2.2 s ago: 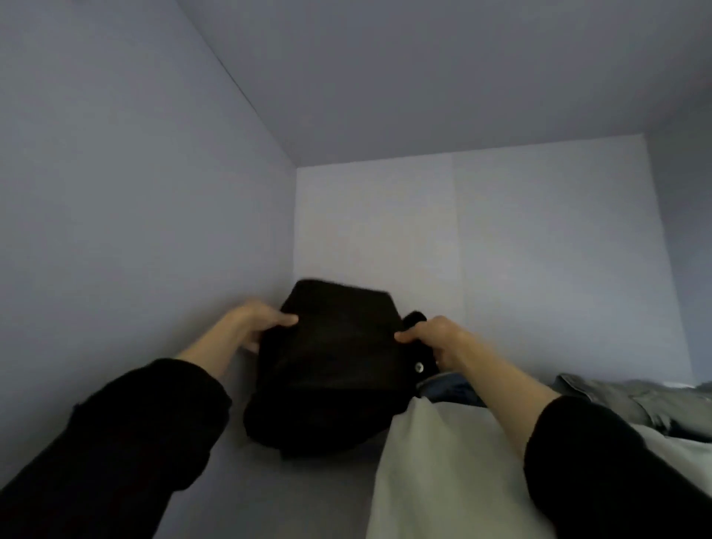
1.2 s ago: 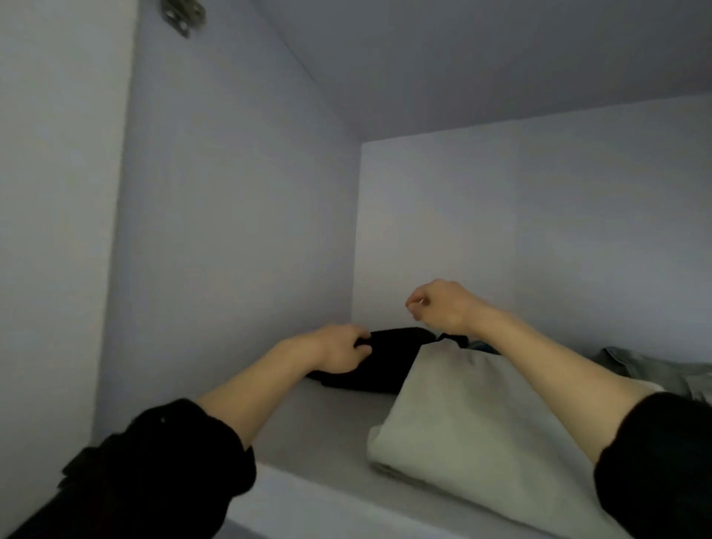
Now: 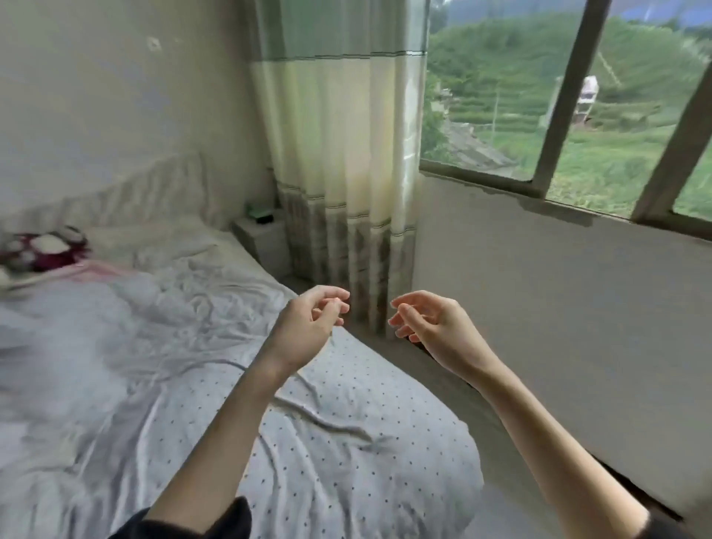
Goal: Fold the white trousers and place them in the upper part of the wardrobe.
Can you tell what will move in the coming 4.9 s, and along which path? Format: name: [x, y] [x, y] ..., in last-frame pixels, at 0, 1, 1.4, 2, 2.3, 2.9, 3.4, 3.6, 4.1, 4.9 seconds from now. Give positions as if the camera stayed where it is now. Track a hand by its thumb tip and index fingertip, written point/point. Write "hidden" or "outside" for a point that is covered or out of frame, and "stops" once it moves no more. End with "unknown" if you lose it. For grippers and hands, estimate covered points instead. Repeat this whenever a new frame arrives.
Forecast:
left hand: [336, 299]/[352, 295] outside outside outside outside outside outside outside outside outside
right hand: [400, 307]/[387, 310] outside outside outside outside outside outside outside outside outside

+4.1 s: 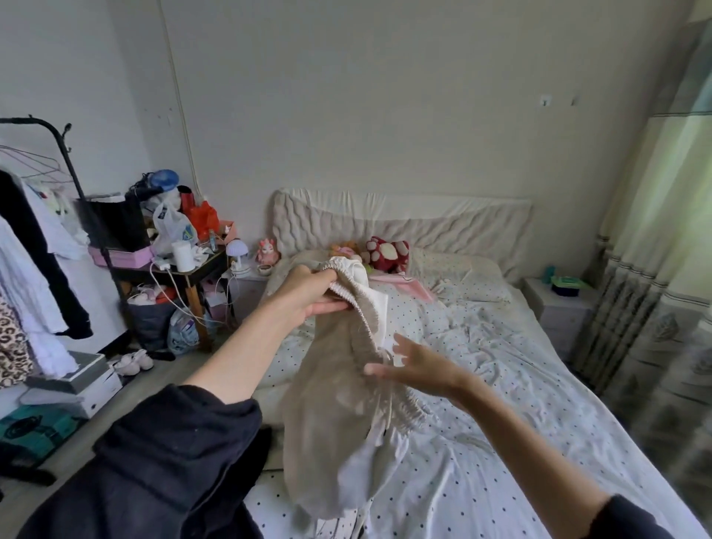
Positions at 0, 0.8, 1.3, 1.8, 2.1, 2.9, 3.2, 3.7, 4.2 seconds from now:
white drawstring trousers: [337, 400] [356, 349] [335, 349] [453, 294] [651, 393] outside outside outside outside
left hand: [336, 280]/[342, 276] [344, 298]/[331, 271] [297, 242]/[278, 251] [565, 175]/[538, 197] outside outside outside outside outside
right hand: [364, 372]/[372, 350] [426, 246]/[427, 242] [415, 285]/[417, 282] [612, 204]/[587, 188] outside outside outside outside outside

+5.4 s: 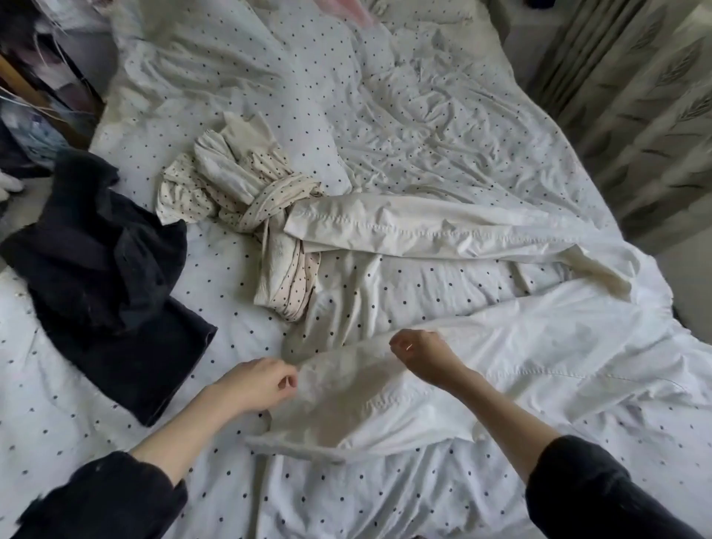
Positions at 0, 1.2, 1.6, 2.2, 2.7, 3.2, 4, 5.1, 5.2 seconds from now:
white drawstring trousers: [501, 345] [561, 196] [491, 219] [479, 282] [472, 315] [452, 310] [452, 310] [524, 311] [523, 307]
left hand: [294, 385]/[296, 383] [314, 9]/[327, 6] [250, 194]/[265, 184] [265, 269]/[281, 253] [369, 317]/[370, 330] [461, 375]/[459, 355] [600, 427]/[610, 389] [690, 360]/[683, 360] [695, 321]/[681, 320]
right hand: [394, 344]/[391, 344] [460, 77]/[455, 88] [367, 231]/[362, 225] [386, 301]/[386, 278] [514, 392]/[518, 362] [587, 442]/[579, 389] outside/[703, 362] outside outside

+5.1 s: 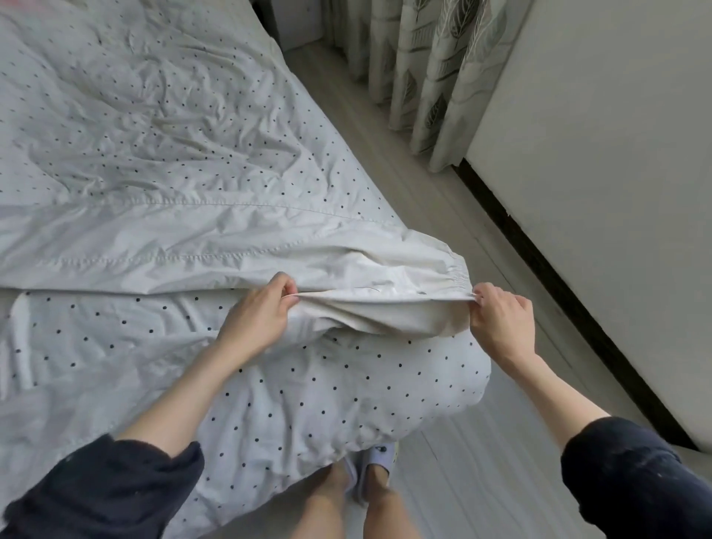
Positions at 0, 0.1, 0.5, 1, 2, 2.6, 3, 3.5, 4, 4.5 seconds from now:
white drawstring trousers: [245, 278] [247, 274] [270, 271] [282, 289] [267, 268] [267, 268] [248, 269] [197, 261] [164, 257] [140, 234]
left hand: [295, 291]/[293, 293] [290, 251]/[287, 253] [313, 191]/[312, 193] [313, 214]/[311, 214] [248, 388]/[232, 371] [271, 453]/[238, 416] [184, 465]/[154, 434] outside outside outside
right hand: [483, 302]/[478, 301] [476, 276]/[472, 278] [456, 243]/[451, 247] [433, 244]/[432, 247] [250, 299]/[238, 299] [250, 365]/[261, 371] [164, 366]/[186, 359] [71, 318]/[68, 296] [22, 190]/[44, 197] [75, 199]/[85, 191]

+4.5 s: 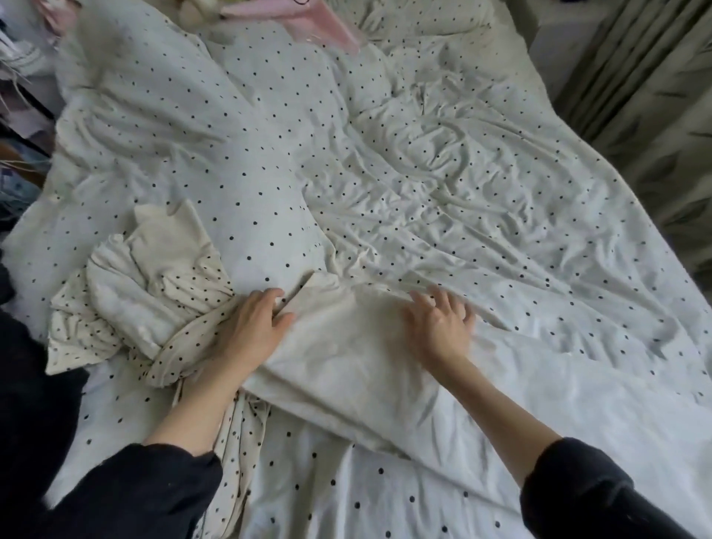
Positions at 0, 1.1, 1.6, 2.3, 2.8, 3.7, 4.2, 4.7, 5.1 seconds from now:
white drawstring trousers: [489, 395] [518, 438] [585, 446] [561, 447] [668, 486] [642, 476] [519, 441] [548, 436] [531, 437]
left hand: [292, 313]/[282, 295] [303, 365]/[299, 369] [458, 485]/[483, 433] [381, 400]/[371, 369] [584, 442]/[564, 404] [537, 451]/[557, 448] [403, 420]/[417, 393] [593, 526]/[585, 530] [468, 488]/[471, 424]
right hand: [408, 308]/[409, 292] [389, 415]/[391, 378] [526, 400]/[522, 373] [455, 443]/[460, 407] [598, 469]/[567, 449] [646, 531]/[614, 447] [421, 471]/[434, 406] [681, 493]/[624, 487] [594, 497]/[582, 458]

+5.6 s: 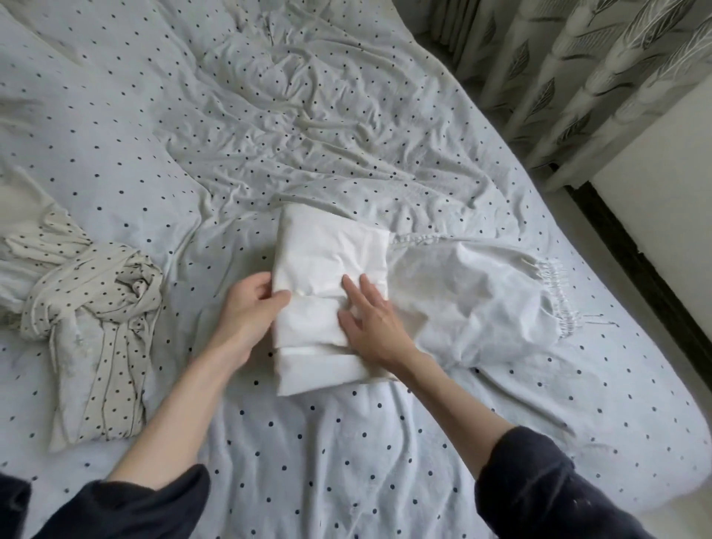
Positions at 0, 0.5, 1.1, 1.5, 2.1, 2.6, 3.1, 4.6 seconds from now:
white drawstring trousers: [384, 300] [422, 298] [429, 308] [428, 308] [456, 315] outside hidden hidden
left hand: [283, 294]/[289, 285] [432, 285]/[432, 262] [416, 336]/[421, 294] [371, 299]/[364, 289] [400, 295]/[388, 273] outside unknown
right hand: [340, 309]/[342, 275] [460, 269]/[427, 283] [482, 311]/[485, 313] [478, 305]/[513, 298] [526, 320]/[547, 325] outside unknown

